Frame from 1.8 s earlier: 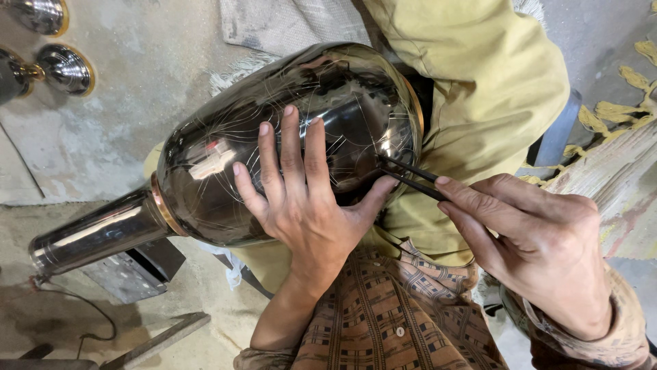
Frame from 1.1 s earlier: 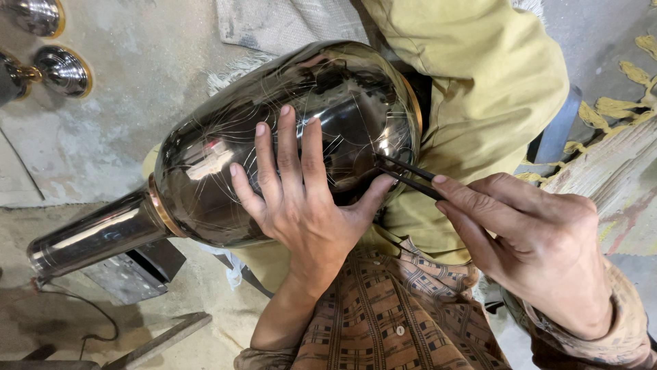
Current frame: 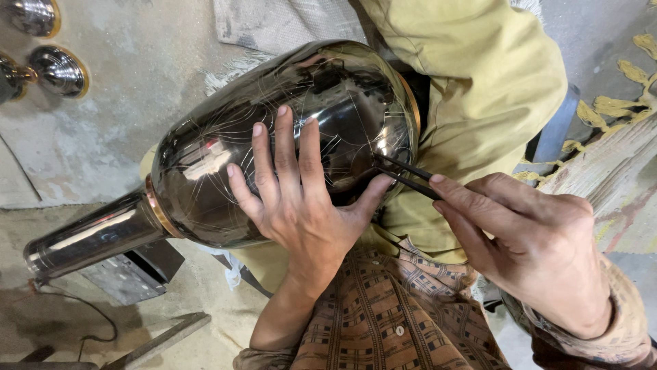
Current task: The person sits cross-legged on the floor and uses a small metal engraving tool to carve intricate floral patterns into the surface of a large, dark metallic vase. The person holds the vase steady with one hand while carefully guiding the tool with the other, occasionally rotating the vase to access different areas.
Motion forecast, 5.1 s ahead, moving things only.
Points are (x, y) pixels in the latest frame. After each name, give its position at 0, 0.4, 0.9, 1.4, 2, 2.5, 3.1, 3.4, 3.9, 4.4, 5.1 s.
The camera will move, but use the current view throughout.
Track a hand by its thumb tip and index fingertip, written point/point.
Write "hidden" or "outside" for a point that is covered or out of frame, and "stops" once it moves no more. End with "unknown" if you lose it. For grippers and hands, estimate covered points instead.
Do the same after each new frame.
large dark engraved metal vase: (265, 156) (258, 162) (252, 170) (247, 174) (250, 172) (254, 166) (256, 167) (256, 168) (249, 166) (251, 161) (252, 159)
two-pronged metal engraving tool: (427, 184) (429, 176) hidden hidden (409, 151) (424, 162) (424, 185) (426, 189) (418, 188) (420, 183) (422, 181)
left hand: (388, 172)/(306, 117) (375, 179)/(307, 129) (363, 183)/(305, 127) (363, 178)/(303, 124) (365, 174)/(304, 124) (369, 177)/(308, 126) (371, 176)/(309, 126) (372, 175)/(310, 125) (379, 161)/(308, 124) stops
right hand: (449, 209)/(439, 177) (460, 186)/(410, 161) (400, 184)/(405, 160) (401, 177)/(383, 153) (441, 171)/(378, 147) (429, 182)/(400, 142) (433, 211)/(411, 157) (440, 220)/(416, 161) (420, 218)/(408, 166) (419, 215)/(415, 165) (421, 216)/(419, 165)

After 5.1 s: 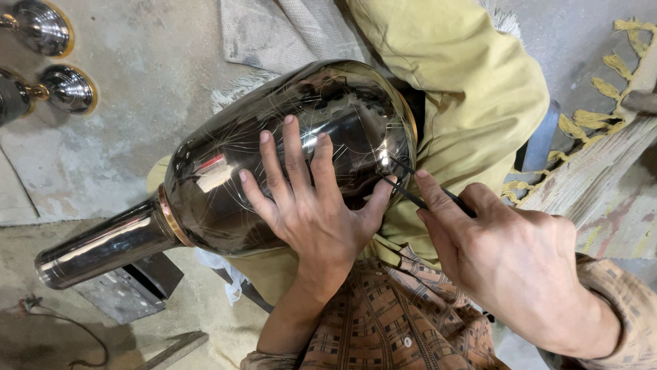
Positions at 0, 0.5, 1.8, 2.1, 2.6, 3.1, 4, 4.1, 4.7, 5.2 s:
large dark engraved metal vase: (268, 171) (268, 170) (262, 180) (261, 181) (258, 184) (260, 191) (282, 189) (283, 190) (273, 190) (270, 175)
two-pronged metal engraving tool: (427, 191) (426, 190) (392, 162) (421, 163) (423, 182) (416, 193) (422, 121) (421, 125) (441, 199) (434, 204)
left hand: (387, 176)/(322, 137) (387, 173)/(321, 136) (377, 172)/(323, 138) (379, 173)/(324, 132) (377, 175)/(326, 135) (379, 180)/(324, 139) (88, 263)/(95, 239) (113, 248)/(114, 236) (93, 295)/(75, 248) (29, 263)/(29, 252)
right hand: (427, 223)/(424, 176) (431, 220)/(422, 173) (418, 168)/(370, 163) (461, 162)/(400, 135) (447, 207)/(464, 218) (411, 222)/(429, 181) (429, 129)/(422, 112) (430, 140)/(423, 121) (438, 208)/(439, 186) (425, 218)/(434, 184)

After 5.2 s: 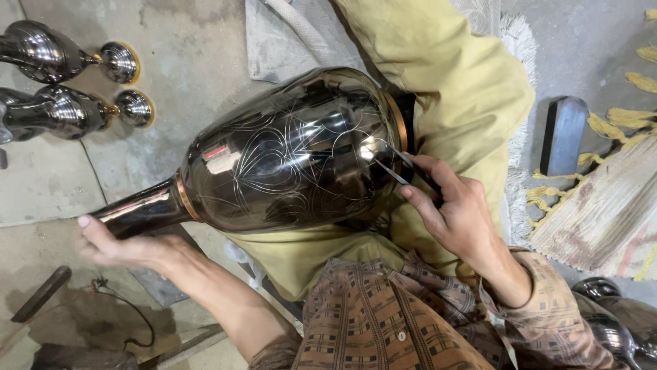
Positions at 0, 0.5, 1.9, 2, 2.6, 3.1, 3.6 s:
large dark engraved metal vase: (275, 161) (268, 156) (264, 151) (264, 151) (263, 152) (260, 154) (255, 154)
two-pronged metal engraving tool: (413, 176) (411, 165) (404, 157) (404, 157) (398, 158) hidden hidden
left hand: (76, 216)/(81, 214) (372, 152)/(296, 86) (373, 155)/(312, 102) (373, 155)/(312, 102) (363, 150)/(311, 104) (360, 155)/(310, 101) (352, 151)/(307, 103)
right hand: (404, 189)/(412, 156) (410, 184)/(419, 139) (414, 174)/(409, 146) (412, 175)/(407, 147) (423, 155)/(379, 148) (362, 150)/(386, 143) (369, 154)/(392, 129)

